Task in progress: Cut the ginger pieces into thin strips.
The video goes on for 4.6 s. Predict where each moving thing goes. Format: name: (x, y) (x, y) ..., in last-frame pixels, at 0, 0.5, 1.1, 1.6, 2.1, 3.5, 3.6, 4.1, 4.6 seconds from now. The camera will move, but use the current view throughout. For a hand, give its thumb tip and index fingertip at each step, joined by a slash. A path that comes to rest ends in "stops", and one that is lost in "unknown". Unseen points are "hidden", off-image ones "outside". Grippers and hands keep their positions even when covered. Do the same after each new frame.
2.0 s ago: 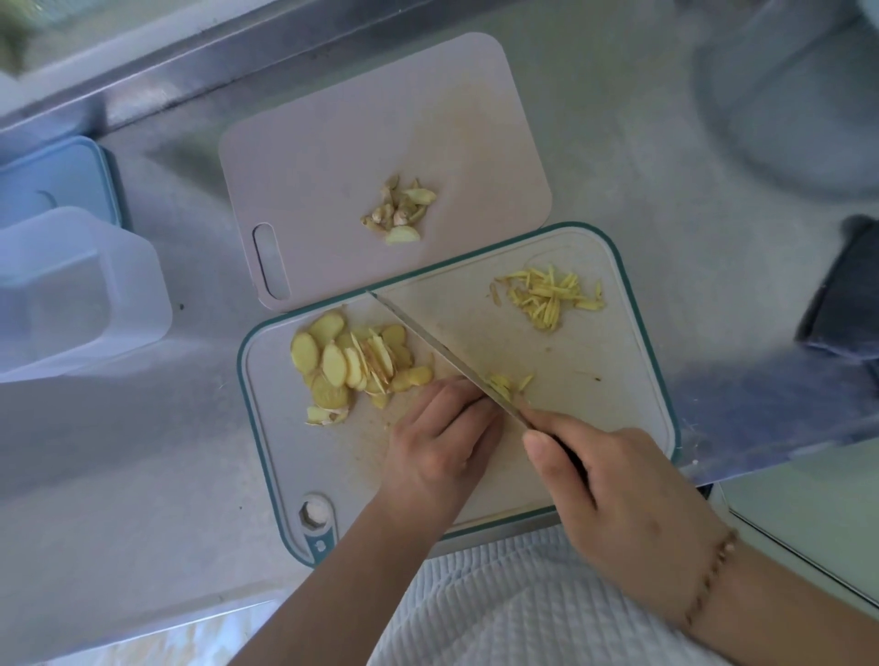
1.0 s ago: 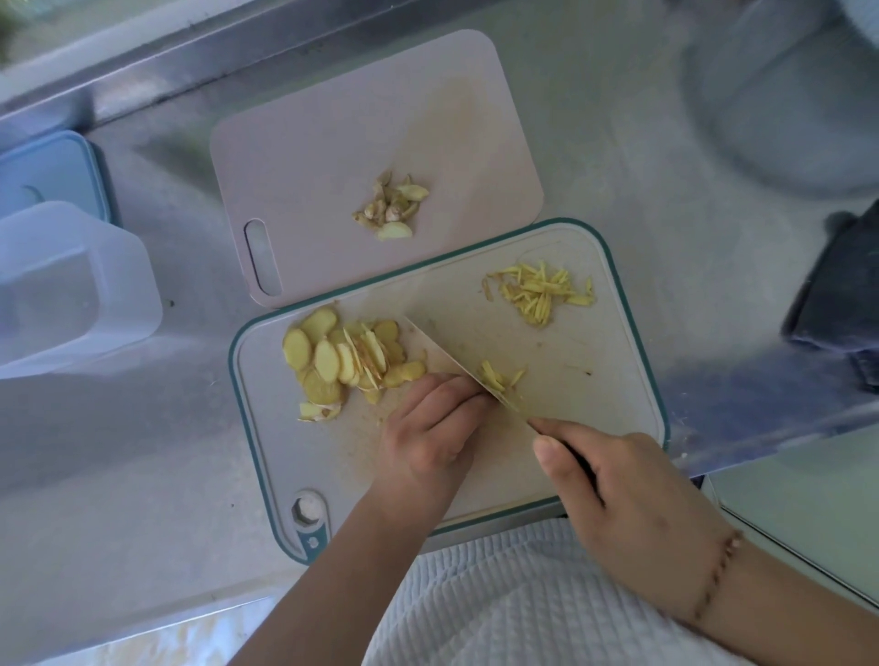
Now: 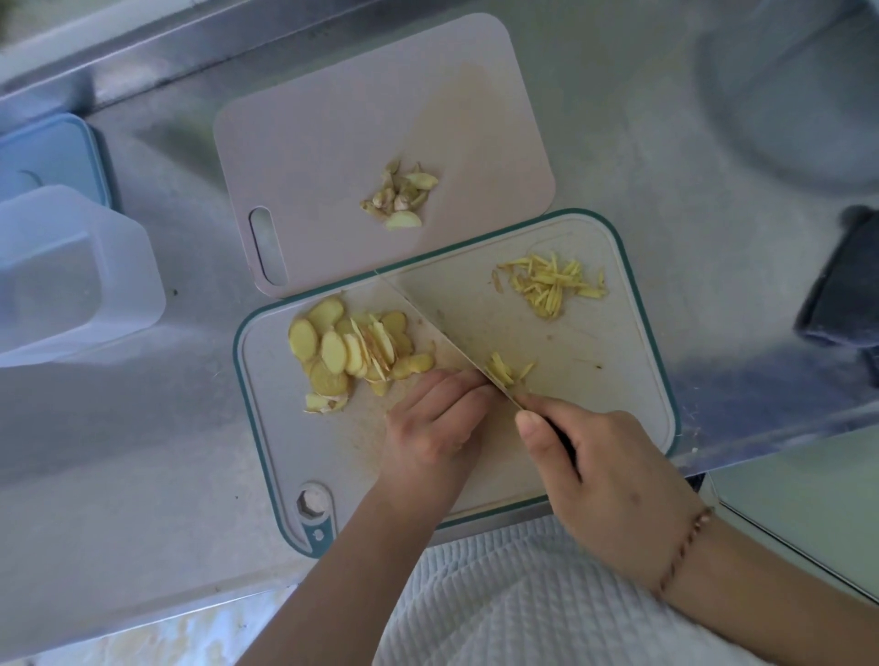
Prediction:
kitchen knife with black handle: (470, 360) (468, 356) (471, 360) (484, 376) (541, 360) (550, 377) (547, 374) (567, 370) (542, 386)
small bunch of ginger strips: (504, 371) (504, 370) (503, 370) (503, 369) (508, 368) (591, 354) (591, 351) hidden hidden
left hand: (461, 388)/(486, 386) (462, 386)/(483, 386) (458, 379)/(476, 383) (446, 384)/(475, 387) (465, 383)/(453, 412) (393, 356)/(402, 338) (386, 345)/(406, 324) (566, 347)/(553, 332) (501, 321)/(521, 289)
right hand: (523, 407)/(500, 419) (517, 399)/(493, 408) (517, 402)/(489, 401) (534, 429)/(505, 427) (613, 430)/(615, 477) (610, 444)/(618, 363) (609, 436)/(625, 377) (562, 433)/(605, 407) (576, 437)/(595, 394)

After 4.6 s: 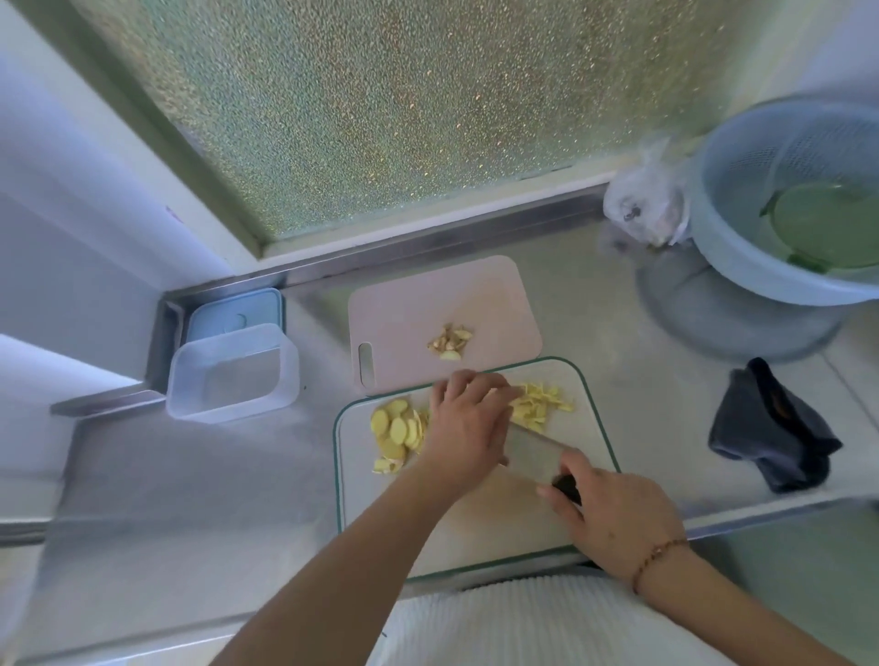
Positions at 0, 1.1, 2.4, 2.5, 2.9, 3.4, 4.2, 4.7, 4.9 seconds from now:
kitchen knife with black handle: (525, 452) (536, 429) (548, 431) stops
left hand: (501, 410)/(515, 396) (449, 427)/(456, 411) (444, 442)/(451, 430) (451, 441)/(458, 430) (490, 470)/(491, 460) (489, 469)/(491, 461) (496, 473)/(496, 452) (486, 460)/(487, 442) (493, 476)/(499, 459)
right hand: (543, 482)/(559, 463) (560, 468)/(579, 478) (571, 471)/(591, 483) (571, 471)/(591, 484) (571, 475)/(591, 488) (570, 475)/(588, 486) (572, 472)/(592, 483) stops

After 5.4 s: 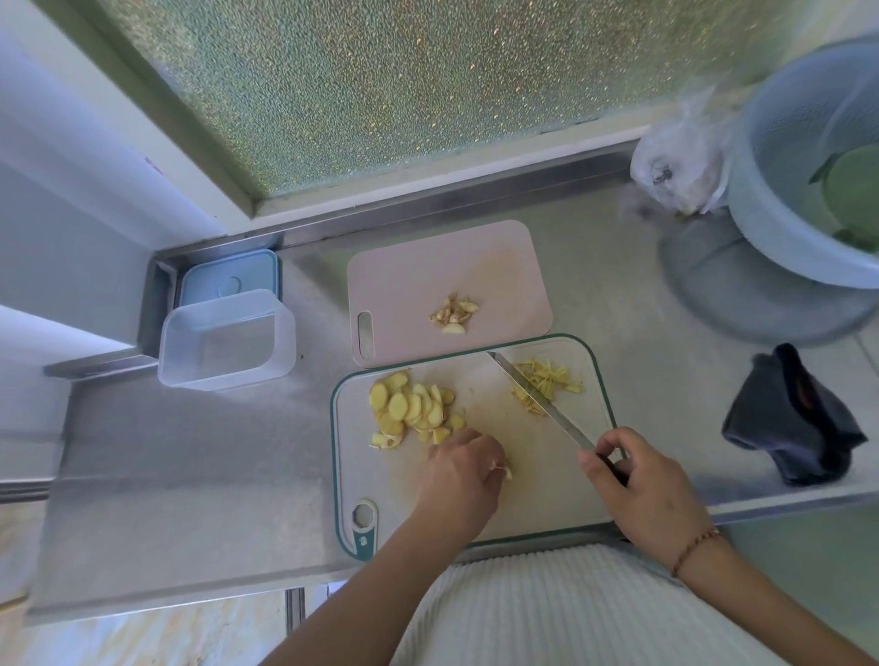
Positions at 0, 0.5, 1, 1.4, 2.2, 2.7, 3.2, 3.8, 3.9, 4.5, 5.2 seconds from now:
kitchen knife with black handle: (554, 412) (552, 411) (548, 410) (547, 413) (553, 417) (555, 418) (546, 440) (535, 453) (536, 450) (526, 448) (523, 446)
stack of ginger slices: (503, 468) (501, 459) (498, 443) (498, 442) (499, 446) (500, 449) (499, 452) (516, 450) stops
left hand: (495, 472)/(502, 464) (493, 436)/(487, 420) (506, 475)/(497, 470) (502, 474)/(492, 478) (506, 451)/(496, 450) (504, 454)/(490, 461) (496, 460)/(491, 448) (513, 453)/(508, 454) stops
right hand: (578, 452)/(598, 462) (576, 451)/(597, 463) (571, 452)/(592, 464) (571, 455)/(591, 465) (574, 458)/(593, 466) (577, 460)/(598, 471) (571, 475)/(590, 487) (568, 484)/(581, 496) (573, 481)/(583, 493) (566, 471)/(601, 527) (553, 471)/(594, 528)

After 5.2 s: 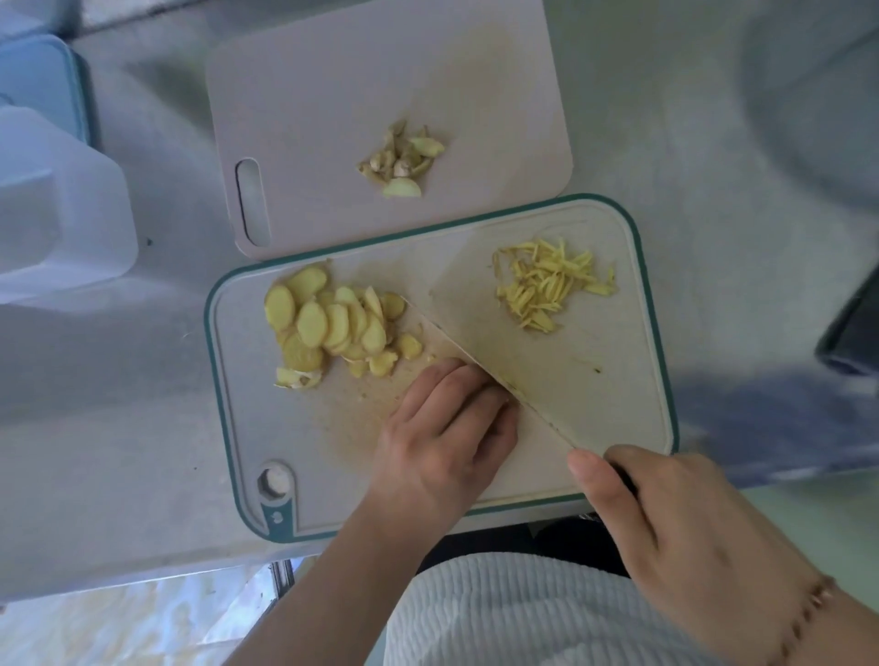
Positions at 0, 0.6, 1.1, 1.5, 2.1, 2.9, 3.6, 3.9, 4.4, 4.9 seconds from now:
kitchen knife with black handle: (519, 397) (522, 409) (475, 374) (490, 345) (477, 372) (471, 365) (482, 373) (498, 387) (503, 397) (500, 399)
right hand: (577, 456)/(635, 534) (573, 465)/(623, 538) (535, 437)/(569, 493) (544, 400)/(588, 471) (531, 427)/(563, 486) (525, 425)/(556, 474) (528, 433)/(561, 487) (548, 455)/(582, 511) (560, 471)/(600, 530) (556, 463)/(590, 528)

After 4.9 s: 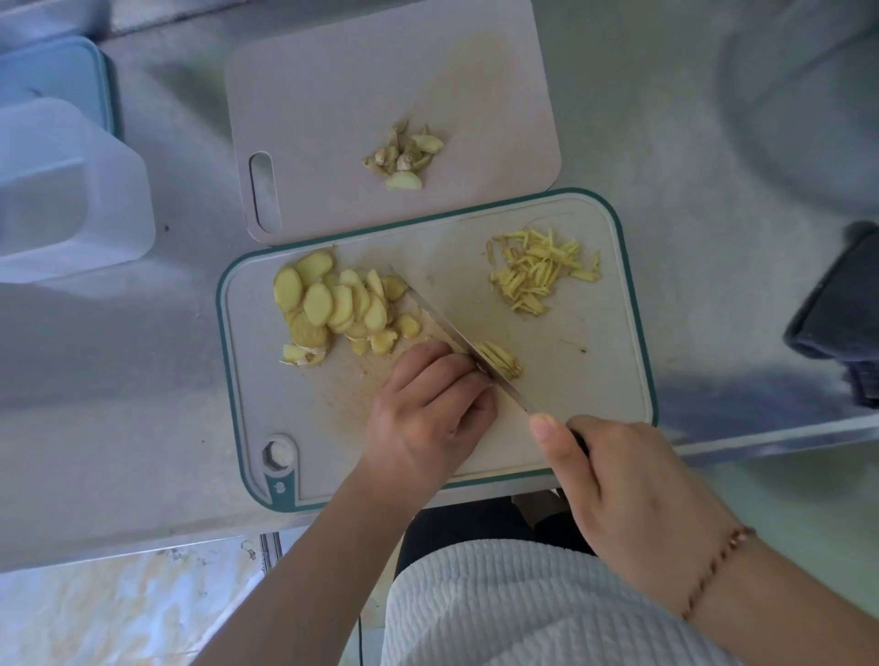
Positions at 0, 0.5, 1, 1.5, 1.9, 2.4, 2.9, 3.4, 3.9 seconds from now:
kitchen knife with black handle: (492, 368) (455, 327) (499, 377) (508, 339) (531, 411) (536, 332) (501, 338) (484, 357) (521, 367)
left hand: (476, 368)/(479, 372) (484, 364)/(477, 373) (474, 371)/(478, 374) (468, 376)/(473, 378) (451, 394)/(454, 399) (351, 315)/(360, 294) (378, 332)/(378, 294) (386, 294)/(384, 292) (473, 397)/(466, 377)
right hand: (540, 419)/(574, 488) (496, 371)/(530, 442) (555, 442)/(589, 504) (568, 397)/(609, 474) (603, 443)/(660, 495) (596, 357)/(636, 424) (547, 371)/(582, 455) (525, 391)/(565, 475) (565, 400)/(603, 484)

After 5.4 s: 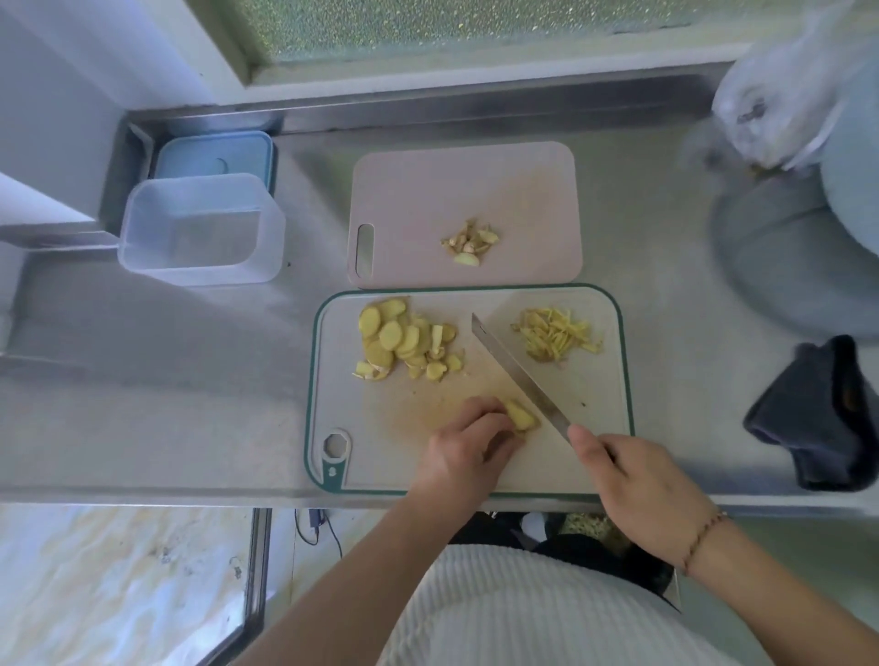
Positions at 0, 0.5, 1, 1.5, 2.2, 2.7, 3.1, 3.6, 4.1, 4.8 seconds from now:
kitchen knife with black handle: (536, 394) (541, 430) (555, 430) (553, 420) (538, 423) (516, 401) (524, 410) (522, 402) stops
left hand: (509, 429)/(502, 426) (504, 423)/(506, 416) (514, 420)/(513, 416) (519, 430)/(521, 422) (509, 428)/(519, 418) stops
right hand: (572, 431)/(612, 484) (582, 464)/(619, 522) (601, 471)/(633, 526) (600, 460)/(634, 513) (576, 464)/(597, 520) (548, 436)/(568, 486) (558, 443)/(581, 505) (555, 439)/(572, 499) stops

